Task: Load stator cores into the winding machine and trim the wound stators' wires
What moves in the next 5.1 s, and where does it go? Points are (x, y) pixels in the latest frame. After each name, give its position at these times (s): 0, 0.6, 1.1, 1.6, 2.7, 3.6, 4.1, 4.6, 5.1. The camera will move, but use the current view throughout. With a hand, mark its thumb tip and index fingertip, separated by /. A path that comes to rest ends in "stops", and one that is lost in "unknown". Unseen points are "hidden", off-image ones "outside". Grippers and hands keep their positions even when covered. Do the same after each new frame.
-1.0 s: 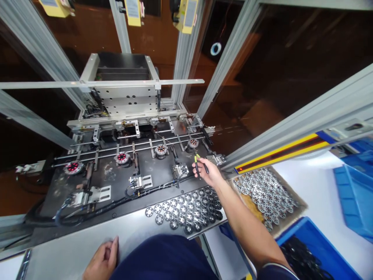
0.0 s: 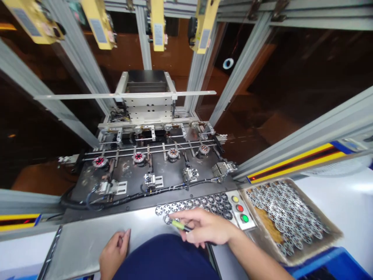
green-handled wire cutters: (178, 225) (139, 222) (137, 229) stops
red-wire wound stator: (99, 161) (99, 161) (99, 161) (100, 162) (100, 161) (102, 235) stops
red-wire wound stator: (139, 157) (139, 157) (139, 157) (139, 156) (122, 183) (111, 227) (115, 228) stops
left hand: (129, 234)/(126, 239) (132, 238)/(138, 239) (73, 191)/(71, 183) (103, 164)/(103, 157) (102, 163)/(104, 157) (106, 236)/(106, 233) (141, 178)/(141, 170) (174, 157)/(176, 151) (177, 155)/(179, 150)
right hand: (186, 241)/(170, 219) (132, 250)/(139, 223) (145, 163)/(140, 157) (137, 162)/(134, 156) (122, 189)/(120, 189) (109, 239)/(107, 234) (204, 151)/(203, 147) stops

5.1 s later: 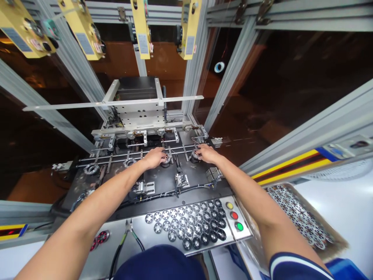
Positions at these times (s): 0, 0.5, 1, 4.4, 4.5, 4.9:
copper-wire wound stator: (166, 157) (147, 185) (131, 202) (85, 256) stops
copper-wire wound stator: (197, 154) (196, 154) (196, 154) (98, 251) stops
bare gray stator core: hidden hidden hidden (103, 239) (80, 259) (60, 273)
left hand: (168, 160)/(169, 155) (145, 193)/(138, 188) (129, 211)/(114, 198) unknown

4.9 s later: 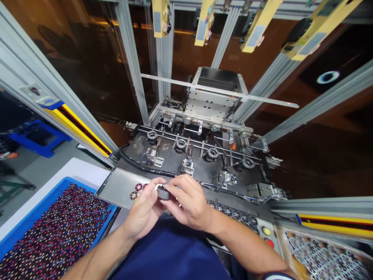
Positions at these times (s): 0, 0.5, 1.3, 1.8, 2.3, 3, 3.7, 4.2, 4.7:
bare gray stator core: (163, 193) (159, 206) (152, 132) hidden hidden (152, 135) stops
bare gray stator core: hidden hidden hidden hidden hidden hidden (180, 209) (165, 204) (169, 207)
bare gray stator core: hidden (155, 204) (127, 192) (128, 190) (128, 190) (126, 191) (151, 206) (160, 204) (165, 205)
left hand: (156, 189)/(165, 181) (156, 212)/(165, 193) (131, 188)/(127, 180) (132, 188)/(129, 180) (133, 188)/(129, 180) (131, 187)/(127, 180) (160, 204)/(159, 195) (160, 201)/(164, 196) (167, 210)/(170, 198)
right hand: (165, 199)/(163, 188) (163, 209)/(165, 220) (149, 135)/(148, 133) unknown

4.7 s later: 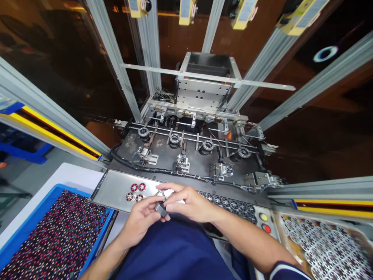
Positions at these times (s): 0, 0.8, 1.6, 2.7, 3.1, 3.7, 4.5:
bare gray stator core: (163, 208) (175, 138) stops
bare gray stator core: hidden hidden hidden (204, 215) (186, 213) (166, 207) (213, 145)
bare gray stator core: (159, 207) (119, 193) (121, 191) (141, 199) (155, 208) (158, 206) hidden
left hand: (161, 212)/(165, 198) (124, 188)/(119, 182) (126, 188)/(122, 182) (144, 198)/(140, 186) (166, 207)/(165, 198) (161, 207)/(164, 198) (164, 199)/(165, 191)
right hand: (167, 209)/(163, 216) (172, 138)/(170, 135) (174, 140)/(173, 138) (199, 221)/(198, 218) (182, 217)/(181, 216) (168, 213)/(164, 207) (207, 149)/(206, 154)

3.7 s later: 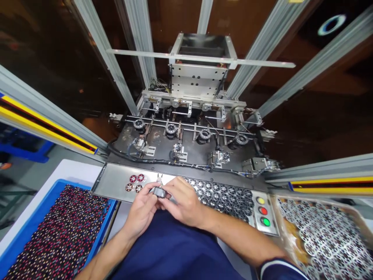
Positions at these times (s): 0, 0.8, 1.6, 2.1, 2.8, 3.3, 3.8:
bare gray stator core: (160, 192) (205, 133) stops
bare gray stator core: (154, 192) hidden hidden hidden hidden (187, 195) (186, 199)
left hand: (156, 193)/(160, 185) (161, 186)/(163, 180) (162, 182)/(161, 181) (163, 183)/(163, 182) (188, 206)/(195, 197) (183, 199)/(183, 195) (181, 201)/(181, 191)
right hand: (164, 198)/(159, 192) (203, 137)/(202, 142) (203, 136)/(202, 134) (210, 136)/(206, 135) (214, 136)/(206, 129) (191, 205)/(189, 189) (195, 209)/(188, 197)

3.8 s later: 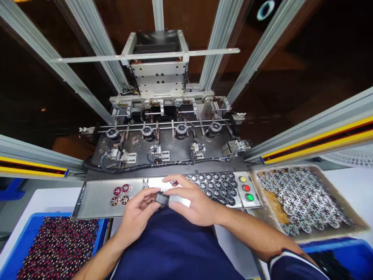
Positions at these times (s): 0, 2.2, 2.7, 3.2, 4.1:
bare gray stator core: (162, 199) (216, 127) stops
right hand: (169, 206)/(162, 196) (215, 128)/(214, 124) (221, 140)/(213, 129) (239, 188)/(248, 174) (243, 197)/(251, 187)

